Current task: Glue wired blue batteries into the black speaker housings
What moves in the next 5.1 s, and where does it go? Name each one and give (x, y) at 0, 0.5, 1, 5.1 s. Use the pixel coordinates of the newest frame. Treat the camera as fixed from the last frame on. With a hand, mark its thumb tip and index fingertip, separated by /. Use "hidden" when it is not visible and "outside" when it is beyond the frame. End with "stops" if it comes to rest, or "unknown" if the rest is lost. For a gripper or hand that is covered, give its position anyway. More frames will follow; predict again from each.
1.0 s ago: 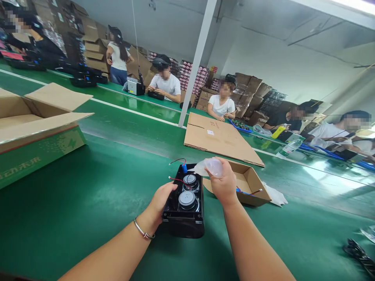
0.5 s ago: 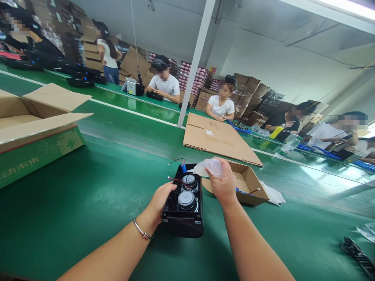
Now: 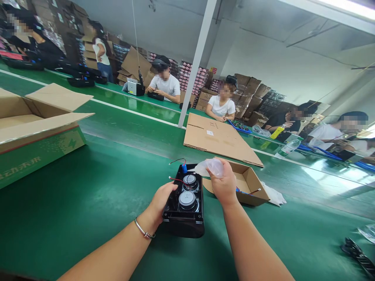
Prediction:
black speaker housing with blue battery: (185, 201) (186, 202) (186, 205) (220, 138)
translucent glue bottle with long nozzle: (209, 167) (208, 169) (290, 189) hidden
left hand: (181, 187)/(185, 186) (181, 186)/(185, 185) (184, 193)/(184, 186) (190, 192)/(190, 187)
right hand: (207, 168)/(214, 160) (206, 170)/(214, 162) (310, 196)/(294, 187) unknown

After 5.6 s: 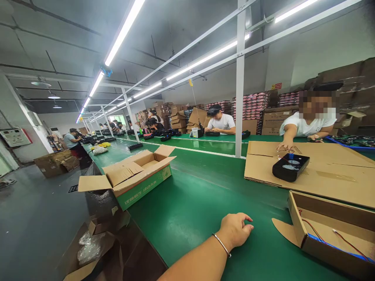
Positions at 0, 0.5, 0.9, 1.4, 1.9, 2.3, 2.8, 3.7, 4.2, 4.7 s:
left hand: (252, 227)/(252, 223) (251, 226)/(252, 223) (253, 225)/(253, 223) (252, 225)/(251, 224) (251, 225)/(252, 224) (252, 225)/(252, 224) (251, 226)/(252, 224) (255, 229)/(249, 220) (255, 228)/(247, 216) (254, 228)/(247, 217)

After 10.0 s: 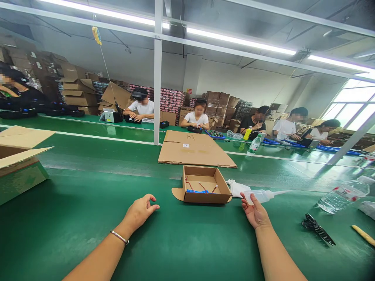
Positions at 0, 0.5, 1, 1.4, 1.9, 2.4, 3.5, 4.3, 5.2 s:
left hand: (157, 205)/(154, 203) (159, 205)/(149, 208) (159, 203)/(147, 212) (159, 202)/(149, 213) (159, 204)/(148, 214) (159, 204)/(150, 214) (152, 206)/(145, 214) (157, 203)/(148, 213) (155, 206)/(155, 208)

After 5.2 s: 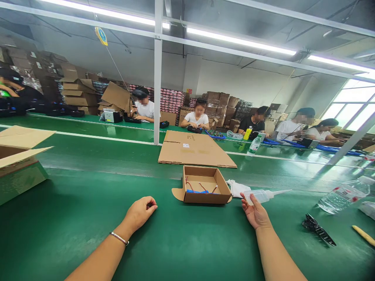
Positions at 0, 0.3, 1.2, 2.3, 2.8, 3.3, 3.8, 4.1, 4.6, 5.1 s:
left hand: (155, 206)/(155, 208) (156, 207)/(153, 210) (153, 206)/(150, 209) (150, 206)/(149, 209) (153, 206)/(149, 209) (154, 207)/(150, 210) (152, 203)/(150, 206) (149, 197)/(148, 202) (152, 197)/(148, 204) (152, 198)/(148, 205)

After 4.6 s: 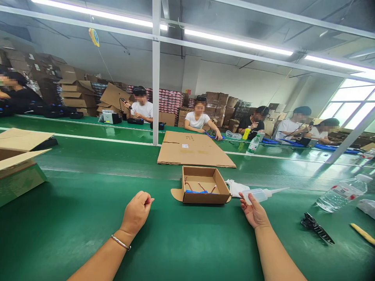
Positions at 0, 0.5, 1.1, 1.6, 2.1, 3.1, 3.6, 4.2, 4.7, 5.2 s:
left hand: (151, 198)/(147, 205) (151, 199)/(147, 206) (149, 200)/(151, 196) (151, 200)/(151, 195) (153, 201)/(153, 195) (149, 202)/(151, 196) (150, 202)/(152, 197) stops

